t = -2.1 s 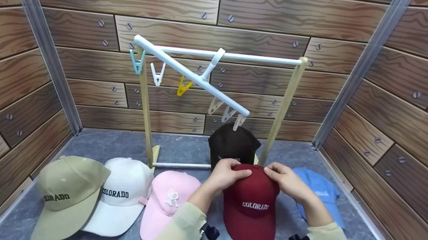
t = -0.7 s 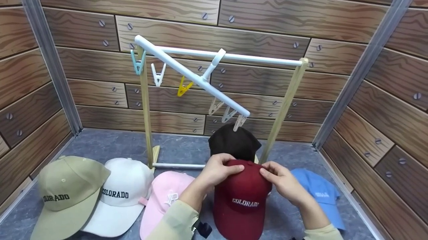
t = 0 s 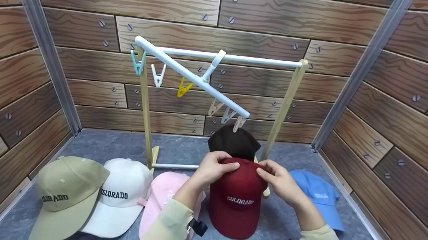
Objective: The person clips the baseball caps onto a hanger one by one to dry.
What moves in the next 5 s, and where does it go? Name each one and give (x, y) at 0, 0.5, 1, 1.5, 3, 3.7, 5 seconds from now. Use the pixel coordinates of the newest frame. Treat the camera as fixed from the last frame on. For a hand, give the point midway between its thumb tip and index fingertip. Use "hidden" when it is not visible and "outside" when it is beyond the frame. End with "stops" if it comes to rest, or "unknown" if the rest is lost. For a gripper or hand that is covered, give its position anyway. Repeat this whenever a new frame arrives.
maroon Colorado baseball cap: (237, 196) (233, 193) (230, 190) (228, 188) (225, 178) (223, 173) (217, 160)
left hand: (243, 167) (238, 164) (235, 162) (232, 160) (226, 150) (224, 145) (220, 132)
right hand: (260, 171) (256, 168) (252, 166) (249, 163) (243, 152) (241, 147) (236, 135)

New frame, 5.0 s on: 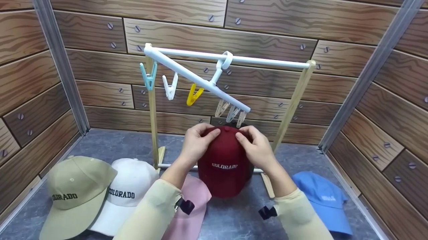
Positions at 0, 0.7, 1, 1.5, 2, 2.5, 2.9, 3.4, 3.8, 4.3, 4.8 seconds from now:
white hanger with colored clips: (203, 83) (203, 83) (205, 83) (206, 82) (207, 83) (208, 84) (208, 84) (211, 84) (212, 83) (215, 82) (217, 80)
right hand: (242, 136) (240, 126) (238, 120) (233, 117) (231, 116) (231, 115) (231, 114) (232, 115) stops

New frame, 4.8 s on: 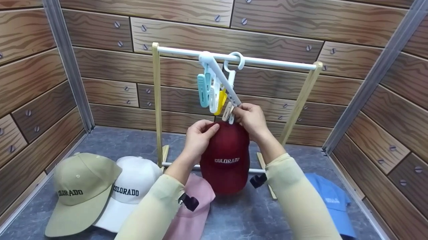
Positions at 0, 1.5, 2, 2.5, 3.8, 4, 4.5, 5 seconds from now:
left hand: (225, 129) (228, 128) (227, 128) (224, 129) (219, 136) (219, 137) (218, 140) (217, 146)
right hand: (239, 117) (242, 120) (240, 119) (241, 126) (249, 132) (249, 134) (251, 140) (253, 145)

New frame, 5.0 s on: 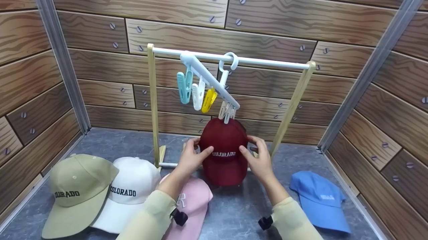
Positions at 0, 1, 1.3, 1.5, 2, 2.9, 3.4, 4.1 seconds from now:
left hand: (213, 145) (221, 157) (227, 161) (232, 165) (250, 179) (272, 186) (279, 188) (289, 194)
right hand: (249, 144) (257, 159) (262, 162) (265, 163) (276, 165) (298, 164) (308, 167) (316, 171)

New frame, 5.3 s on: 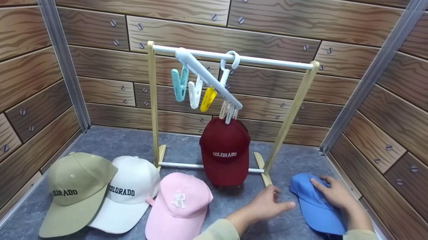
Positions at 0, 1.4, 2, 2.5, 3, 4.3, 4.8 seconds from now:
blue baseball cap: (316, 201) (300, 204) (299, 203) (299, 200) (296, 199) (274, 205) (270, 206)
left hand: (291, 199) (286, 199) (287, 197) (285, 197) (280, 184) (264, 185) (262, 184)
right hand: (319, 178) (296, 181) (297, 176) (297, 172) (293, 171) (284, 180) (285, 184)

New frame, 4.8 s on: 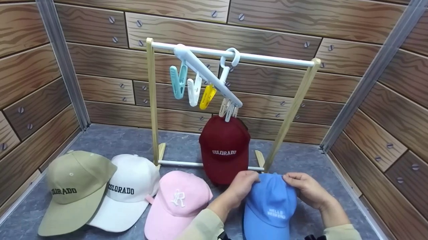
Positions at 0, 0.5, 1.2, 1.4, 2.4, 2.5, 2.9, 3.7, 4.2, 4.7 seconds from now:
blue baseball cap: (270, 205) (271, 205) (274, 205) (274, 205) (266, 203) (263, 202) (255, 201) (246, 199) (239, 198) (236, 197)
left hand: (262, 182) (260, 182) (269, 185) (270, 185) (267, 179) (264, 179) (255, 178) (246, 174) (240, 172) (235, 169)
right hand: (286, 182) (288, 183) (289, 182) (289, 181) (285, 178) (283, 178) (280, 179) (272, 176) (266, 173) (261, 169)

